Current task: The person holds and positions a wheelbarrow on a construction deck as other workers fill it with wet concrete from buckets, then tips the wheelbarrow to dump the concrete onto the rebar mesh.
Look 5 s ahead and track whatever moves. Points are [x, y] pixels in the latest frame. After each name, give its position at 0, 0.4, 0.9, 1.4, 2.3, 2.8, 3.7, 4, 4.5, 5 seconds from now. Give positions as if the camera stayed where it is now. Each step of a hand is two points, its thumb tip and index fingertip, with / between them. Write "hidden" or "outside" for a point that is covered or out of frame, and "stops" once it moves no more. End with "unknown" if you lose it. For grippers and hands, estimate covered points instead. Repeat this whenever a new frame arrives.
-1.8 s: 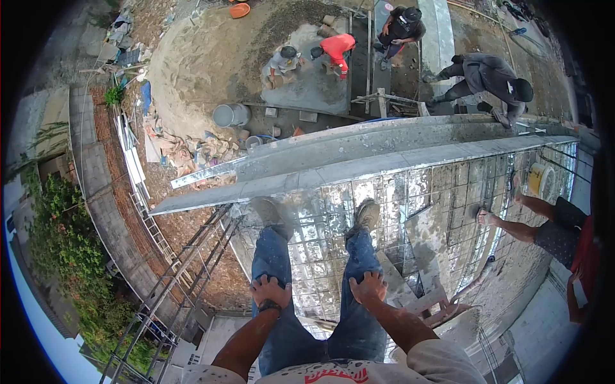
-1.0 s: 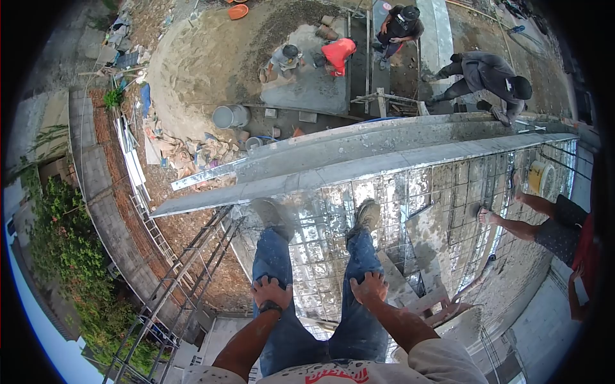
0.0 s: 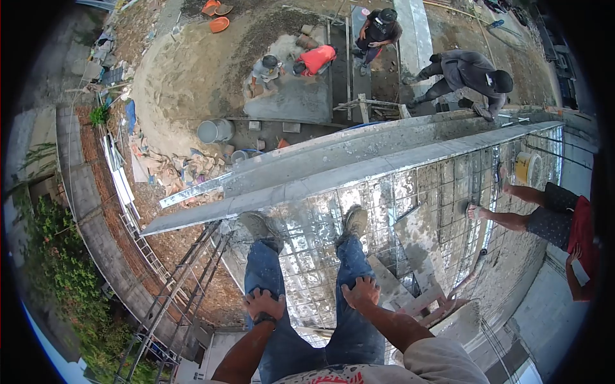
cement-coated wheelbarrow: [456, 323] [456, 323] [456, 323] [456, 323] [456, 323] [456, 323] [456, 323] [456, 323] [459, 350] [467, 352]
left hand: [282, 298]/[267, 294] [282, 299]/[266, 294] [280, 299]/[266, 294] [280, 298]/[265, 293] [281, 298]/[265, 293] [283, 297]/[267, 293] [308, 298]/[292, 289] [398, 270]/[390, 259] [412, 295]/[406, 287] [381, 240]/[377, 212]
right hand: [345, 288]/[360, 280] [344, 288]/[358, 281] [344, 288]/[358, 281] [344, 288]/[357, 282] [345, 288]/[358, 281] [347, 288]/[360, 281] [403, 282]/[399, 280] [405, 332]/[406, 337] [383, 335]/[370, 340] [378, 337]/[370, 341]

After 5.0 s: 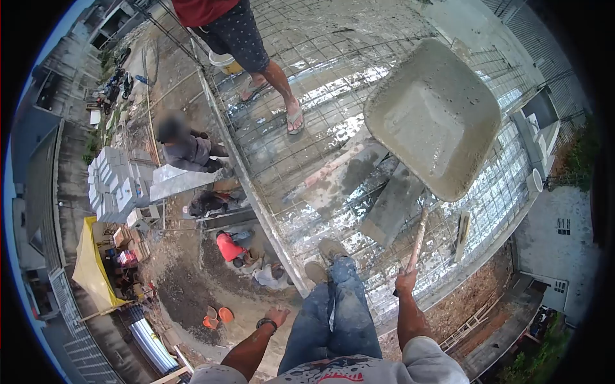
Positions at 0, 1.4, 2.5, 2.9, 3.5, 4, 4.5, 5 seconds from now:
cement-coated wheelbarrow: [430, 123] [440, 123] [431, 125] [432, 123] [430, 124] [431, 123] [422, 132] [423, 135]
left hand: [289, 312]/[279, 308] [299, 300]/[290, 297] [316, 309]/[311, 308] [325, 313]/[322, 313] [338, 313]/[335, 315] [333, 314]/[331, 315] [328, 319]/[327, 319] [315, 330]/[316, 330]
right hand: [401, 268]/[410, 270] [401, 270]/[412, 271] [401, 270]/[410, 269] [397, 272]/[410, 272] [400, 270]/[408, 274] [401, 270]/[412, 271] [386, 276]/[401, 277] [394, 282]/[404, 281]

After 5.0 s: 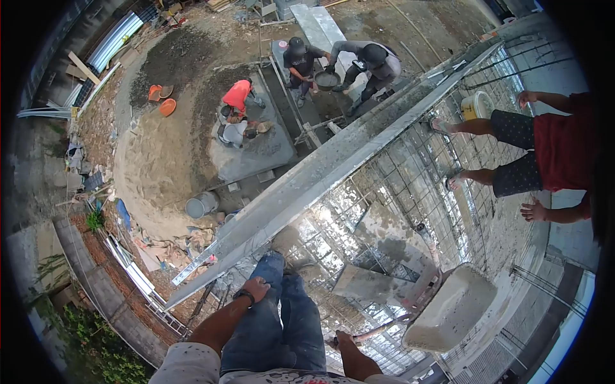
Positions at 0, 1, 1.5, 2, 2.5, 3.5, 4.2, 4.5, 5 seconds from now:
cement-coated wheelbarrow: [450, 309] [457, 313] [451, 311] [454, 319] [456, 320] [459, 316] [458, 315] [457, 315] [452, 310]
left hand: [269, 286]/[263, 282] [285, 281]/[278, 272] [307, 288]/[302, 278] [377, 294]/[381, 282] [419, 248]/[434, 237] [419, 241]/[432, 236] [415, 237]/[427, 231] stops
right hand: [336, 329]/[336, 334] [345, 329]/[342, 334] [344, 326]/[341, 330] [353, 333]/[349, 336] [352, 331]/[347, 334] [352, 331]/[347, 334] [352, 330]/[346, 333] [353, 329]/[345, 331] [340, 323]/[335, 326]

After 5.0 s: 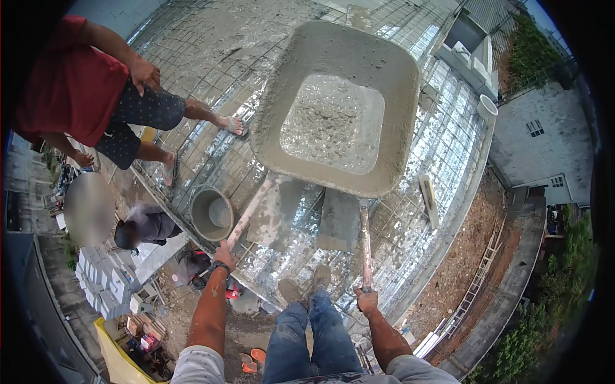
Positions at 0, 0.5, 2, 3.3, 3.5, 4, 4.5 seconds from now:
cement-coated wheelbarrow: [335, 113] [335, 114] [296, 145] [297, 142] [308, 135] [314, 126] [322, 128]

